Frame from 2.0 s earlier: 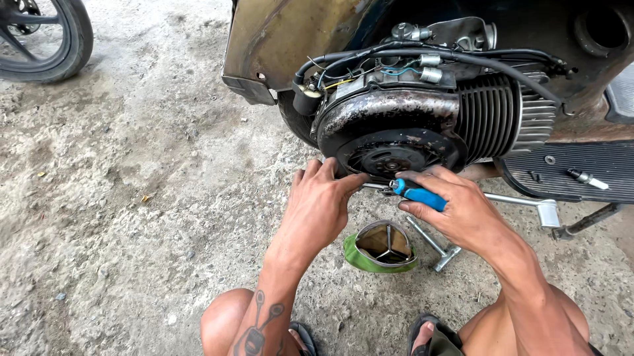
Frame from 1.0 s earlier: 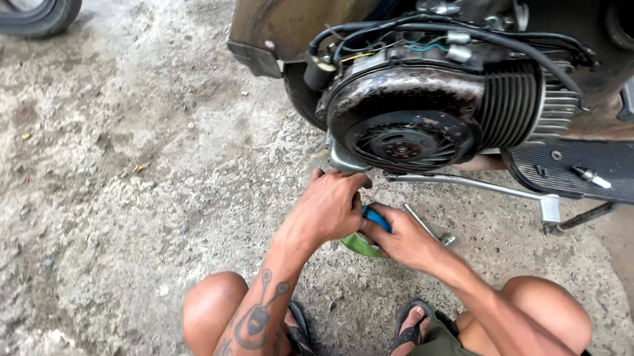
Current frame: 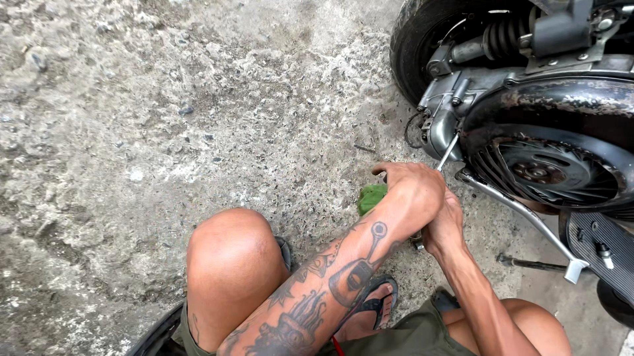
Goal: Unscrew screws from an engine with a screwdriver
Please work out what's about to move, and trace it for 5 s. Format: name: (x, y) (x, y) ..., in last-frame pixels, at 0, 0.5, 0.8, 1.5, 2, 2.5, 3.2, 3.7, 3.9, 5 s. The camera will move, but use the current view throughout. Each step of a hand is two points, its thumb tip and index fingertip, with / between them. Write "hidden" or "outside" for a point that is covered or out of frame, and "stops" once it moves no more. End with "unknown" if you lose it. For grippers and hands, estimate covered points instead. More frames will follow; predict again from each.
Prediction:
blue and black screwdriver: (441, 166) (445, 174) (448, 177) (449, 174) (446, 179) (446, 182) (445, 184) (438, 186) (440, 186) (447, 206)
left hand: (427, 181)/(418, 182) (428, 182)/(419, 192) (436, 179)/(422, 195) (440, 182)/(427, 198) (438, 211)/(426, 211) (440, 203)/(428, 199) (443, 206)/(428, 199) (435, 213)/(422, 197) (435, 216)/(423, 202) (445, 184)/(429, 175)
right hand: (415, 180)/(406, 185) (438, 166)/(425, 176) (441, 169)/(426, 180) (442, 167)/(428, 184) (447, 170)/(432, 185) (444, 167)/(433, 182) (445, 166)/(432, 182) (439, 169)/(428, 184) (441, 174)/(432, 189) (446, 189)/(434, 201)

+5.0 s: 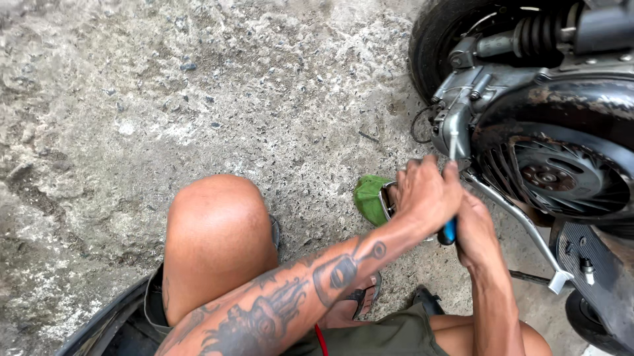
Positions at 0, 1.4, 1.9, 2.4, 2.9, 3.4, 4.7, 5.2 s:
blue and black screwdriver: (451, 198) (511, 226) (525, 222) (518, 231) (529, 235) (513, 239) (438, 169) (459, 160)
left hand: (454, 174)/(436, 164) (476, 196)/(492, 195) (502, 193)/(491, 195) (483, 195)/(491, 200) (485, 198)/(513, 205) (521, 227)/(509, 228) (439, 160)/(453, 149) (476, 183)/(447, 151)
right hand: (453, 181)/(437, 191) (507, 244)/(504, 211) (515, 237)/(518, 214) (513, 245)/(503, 215) (531, 242)/(501, 228) (520, 237)/(488, 220) (453, 160)/(432, 166) (466, 157)/(439, 160)

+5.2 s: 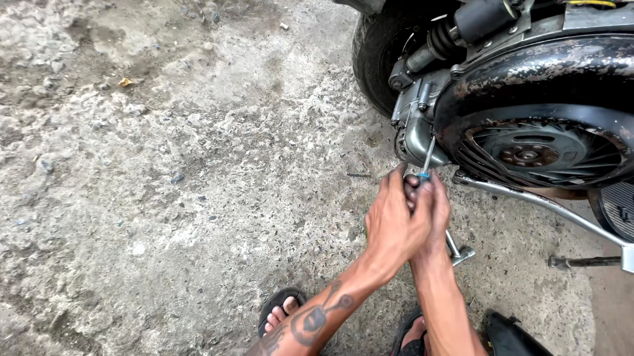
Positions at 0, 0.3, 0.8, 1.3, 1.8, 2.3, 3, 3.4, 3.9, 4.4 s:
blue and black screwdriver: (423, 178) (430, 181) (424, 191) (419, 196) (424, 195) (422, 194) (426, 195) (434, 197) (434, 199) (436, 204)
left hand: (441, 198)/(409, 174) (438, 191)/(419, 184) (418, 208)/(411, 209) (399, 215)/(400, 209) (412, 213)/(427, 238) (414, 218)/(426, 243) (414, 211)/(433, 244) (435, 228)/(434, 242) (428, 234)/(431, 241) (425, 228)/(429, 245)
right hand: (432, 172)/(407, 184) (422, 164)/(414, 187) (425, 170)/(411, 181) (425, 202)/(416, 201) (440, 194)/(418, 198) (417, 200)/(408, 208) (431, 203)/(408, 197) (434, 201)/(421, 202) (439, 192)/(428, 197) (433, 191)/(421, 197)

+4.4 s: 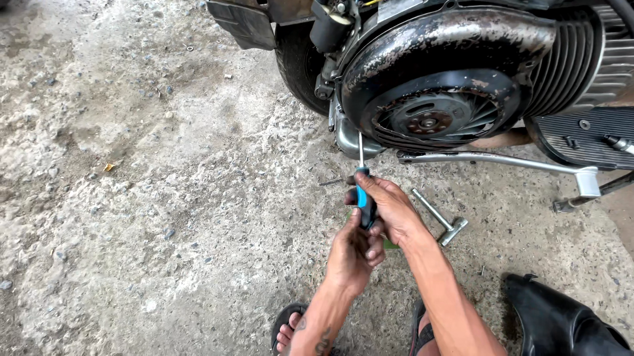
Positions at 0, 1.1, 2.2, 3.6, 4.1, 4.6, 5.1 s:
left hand: (359, 210)/(370, 224) (350, 203)/(380, 201) (356, 204)/(373, 220) (339, 195)/(356, 211) (348, 201)/(365, 216) (366, 199)/(367, 220) (374, 200)/(370, 207)
right hand: (356, 176)/(352, 184) (367, 159)/(350, 170) (357, 173)/(351, 179) (354, 173)/(349, 176) (354, 169)/(354, 184) (352, 170)/(353, 181) (351, 171)/(345, 180)

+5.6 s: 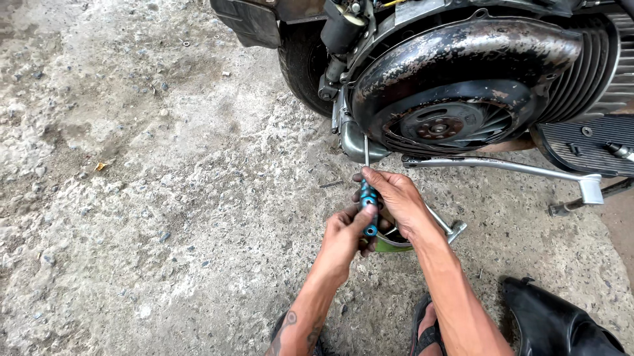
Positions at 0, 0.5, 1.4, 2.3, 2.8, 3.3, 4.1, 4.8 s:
left hand: (381, 206)/(380, 218) (366, 202)/(376, 219) (351, 197)/(383, 217) (374, 201)/(382, 220) (368, 202)/(379, 222) (378, 203)/(390, 224) (367, 209)/(390, 215) (377, 206)/(387, 219)
right hand: (362, 169)/(354, 181) (365, 170)/(357, 180) (361, 173)/(350, 182) (377, 178)/(360, 185) (362, 175)/(355, 182) (362, 172)/(360, 187) (364, 169)/(353, 175) (373, 179)/(356, 187)

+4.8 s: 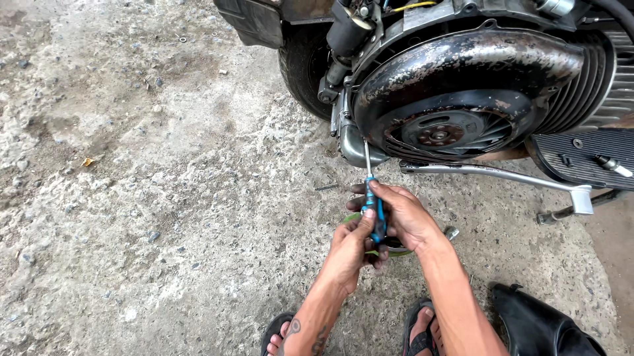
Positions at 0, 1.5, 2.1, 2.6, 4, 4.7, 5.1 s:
left hand: (376, 210)/(386, 222) (378, 222)/(389, 222) (359, 215)/(380, 220) (370, 210)/(385, 222) (368, 210)/(381, 221) (380, 215)/(390, 231) (392, 226)/(393, 235)

